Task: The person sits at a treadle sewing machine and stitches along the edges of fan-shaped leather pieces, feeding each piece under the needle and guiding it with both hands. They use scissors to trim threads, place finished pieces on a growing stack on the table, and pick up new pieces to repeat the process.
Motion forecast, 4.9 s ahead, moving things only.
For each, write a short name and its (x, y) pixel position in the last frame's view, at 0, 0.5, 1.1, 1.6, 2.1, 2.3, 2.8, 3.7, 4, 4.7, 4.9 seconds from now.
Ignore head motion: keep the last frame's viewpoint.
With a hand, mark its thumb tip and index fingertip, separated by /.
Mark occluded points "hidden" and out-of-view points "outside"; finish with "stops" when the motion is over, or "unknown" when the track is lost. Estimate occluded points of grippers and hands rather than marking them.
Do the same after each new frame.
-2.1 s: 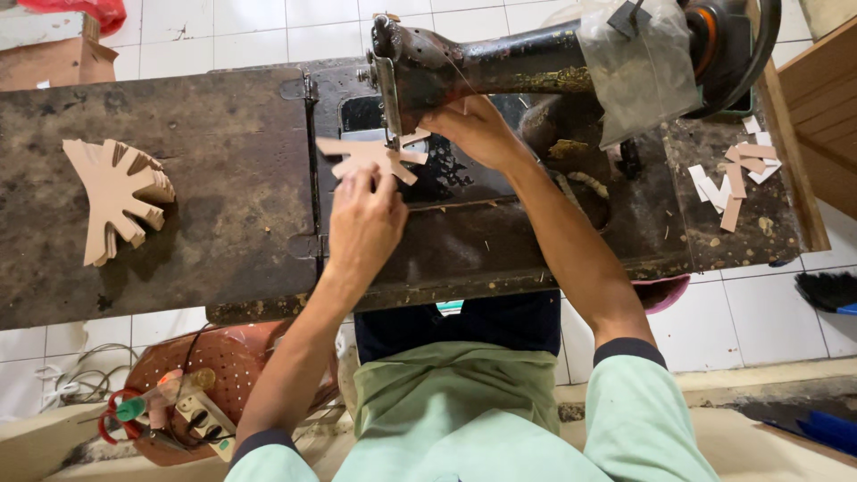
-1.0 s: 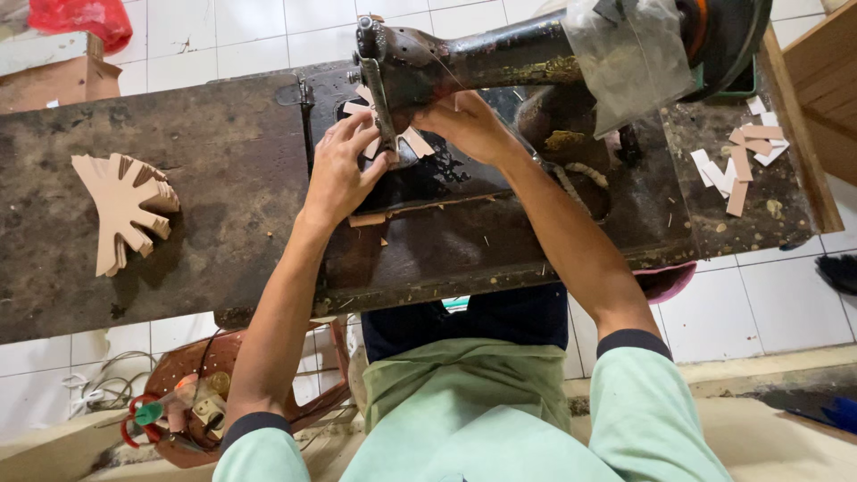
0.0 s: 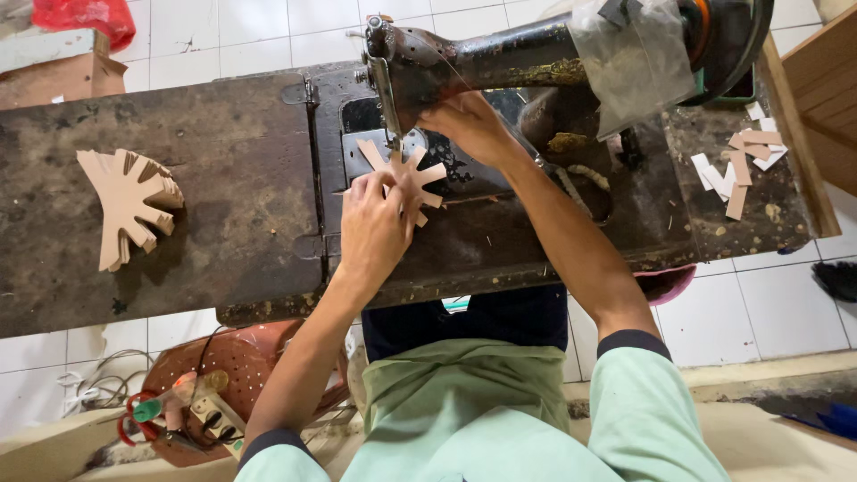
tan fan-shaped leather piece: (399, 183) (401, 174) (379, 157) (385, 130) (393, 117) (383, 113) (395, 187) (393, 169) (381, 151) (386, 129) (390, 119)
left hand: (421, 197)/(407, 180) (433, 203)/(428, 177) (398, 194)/(386, 179) (398, 162)/(377, 133) (391, 157)/(392, 133) (389, 155)/(383, 135) (421, 208)/(401, 188) (427, 203)/(419, 184) (403, 194)/(391, 178) (395, 161)/(384, 132) (393, 158)/(385, 137)

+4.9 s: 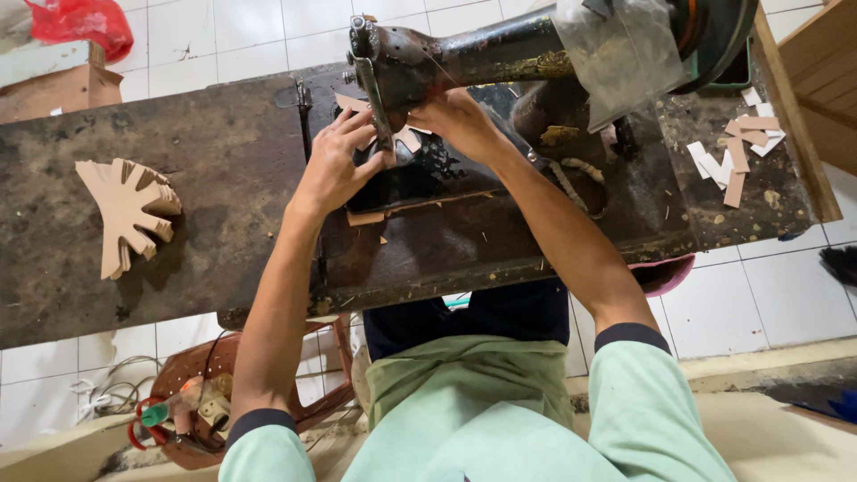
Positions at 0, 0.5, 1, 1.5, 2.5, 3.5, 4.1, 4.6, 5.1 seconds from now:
tan fan-shaped leather piece: (384, 118) (351, 138) (386, 186) (389, 176) (378, 132) (362, 115) (394, 177) (392, 165) (372, 144)
left hand: (388, 157)/(379, 136) (390, 174)/(366, 153) (412, 197)/(401, 180) (413, 201)/(416, 185) (372, 167)/(367, 139) (387, 163)/(372, 134) (411, 200)/(397, 177) (393, 196)/(393, 177) (349, 149)/(346, 140)

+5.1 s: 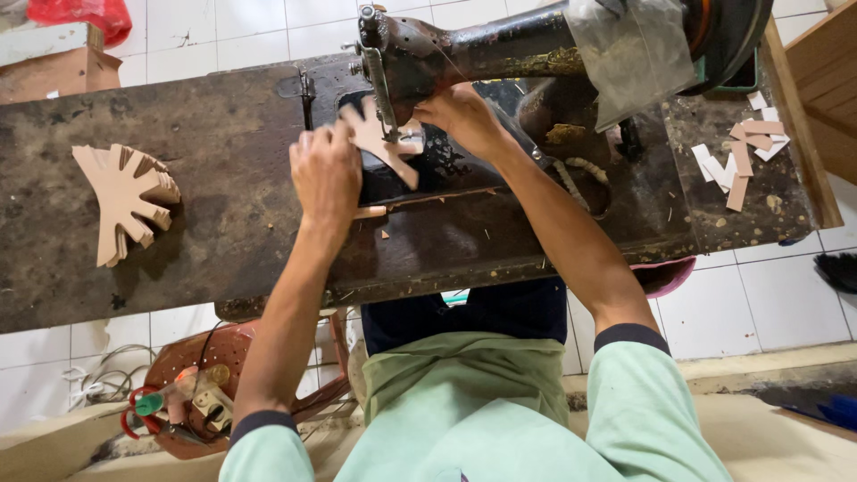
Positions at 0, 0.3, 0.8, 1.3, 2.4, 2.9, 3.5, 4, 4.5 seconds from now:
tan fan-shaped leather piece: (375, 138) (381, 125) (392, 120) (351, 141) (384, 157) (371, 136) (388, 118) (404, 108) (409, 109)
left hand: (351, 142)/(348, 132) (397, 155)/(383, 126) (396, 152)/(392, 128) (393, 180)/(370, 154) (396, 194)/(393, 168) (360, 162)/(358, 151) (398, 160)/(383, 119) (391, 152)/(386, 124) (349, 160)/(326, 129)
right hand: (428, 92)/(404, 97) (429, 91)/(401, 94) (424, 89)/(401, 90) (422, 92)/(405, 97) (429, 86)/(402, 85) (425, 85)/(399, 94) (422, 89)/(403, 87) (660, 41)/(658, 35) outside

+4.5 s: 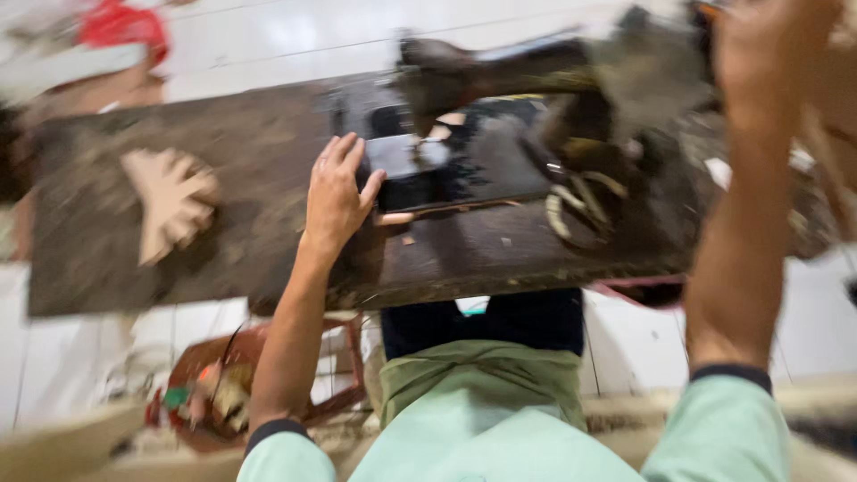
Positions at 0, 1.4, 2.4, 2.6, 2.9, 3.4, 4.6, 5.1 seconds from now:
tan fan-shaped leather piece: (431, 123) (461, 126) (468, 126) (468, 126) (468, 126) (468, 126) hidden hidden
tan fan-shaped leather piece: (163, 197) (434, 201) (428, 198) (430, 190) (430, 185) (428, 183) (431, 179) (417, 178)
scissors with wrapped handles: (565, 185) (565, 185) (565, 185) (565, 185) (564, 187) (503, 172) (568, 174) (568, 174)
left hand: (372, 170)/(352, 141) (429, 200)/(417, 173) (422, 192)/(411, 167) (423, 192)/(412, 166) (421, 192)/(412, 166) (404, 124)/(401, 117) (455, 200)/(452, 170) (446, 199)/(440, 179)
right hand: outside (437, 110)/(434, 72) (479, 151)/(480, 121) (535, 181)/(542, 144) (564, 207)/(575, 166) (485, 193)/(511, 162) (452, 127)/(469, 134) (446, 127)/(436, 125)

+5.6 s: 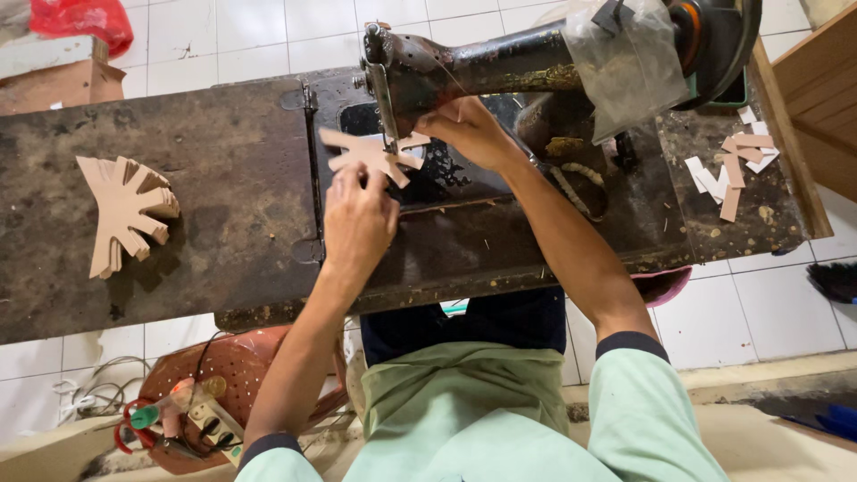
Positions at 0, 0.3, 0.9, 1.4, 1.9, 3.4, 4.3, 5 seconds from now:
tan fan-shaped leather piece: (371, 154) (382, 132) (391, 123) (370, 177) (399, 188) (383, 136) (358, 163) (395, 186)
left hand: (386, 199)/(376, 176) (376, 166)/(370, 138) (390, 160)/(384, 136) (410, 206)/(384, 178) (416, 208)/(419, 185) (395, 165)/(376, 141) (401, 191)/(377, 178) (413, 211)/(418, 192)
right hand: (422, 124)/(420, 132) (420, 125)/(417, 129) (419, 124)/(410, 117) (420, 123)/(413, 117) stops

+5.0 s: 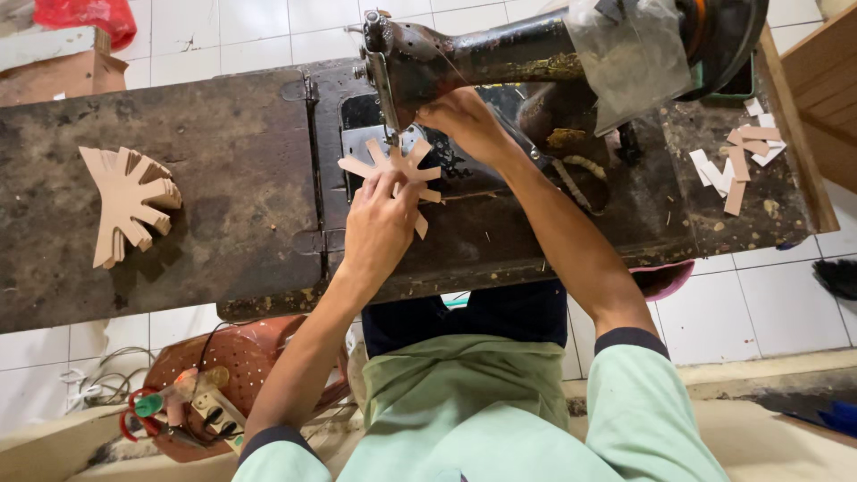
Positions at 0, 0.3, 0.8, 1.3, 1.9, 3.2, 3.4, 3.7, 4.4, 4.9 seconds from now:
tan fan-shaped leather piece: (396, 178) (397, 167) (380, 144) (384, 128) (360, 123) (399, 176) stops
left hand: (415, 203)/(419, 185) (425, 198)/(424, 179) (398, 188)/(387, 175) (392, 153)/(379, 127) (387, 154)/(379, 133) (431, 359)/(425, 323) (437, 359)/(439, 344) (457, 345)/(455, 325) (458, 310)/(466, 289) (456, 327)/(482, 289)
right hand: (427, 111)/(418, 113) (425, 110)/(413, 108) (424, 109)/(414, 109) (422, 109)/(410, 104) (420, 108)/(408, 101) (459, 211)/(442, 180) (462, 260)/(449, 236) (479, 315)/(462, 298) (492, 322)/(485, 303) (492, 310)/(486, 295)

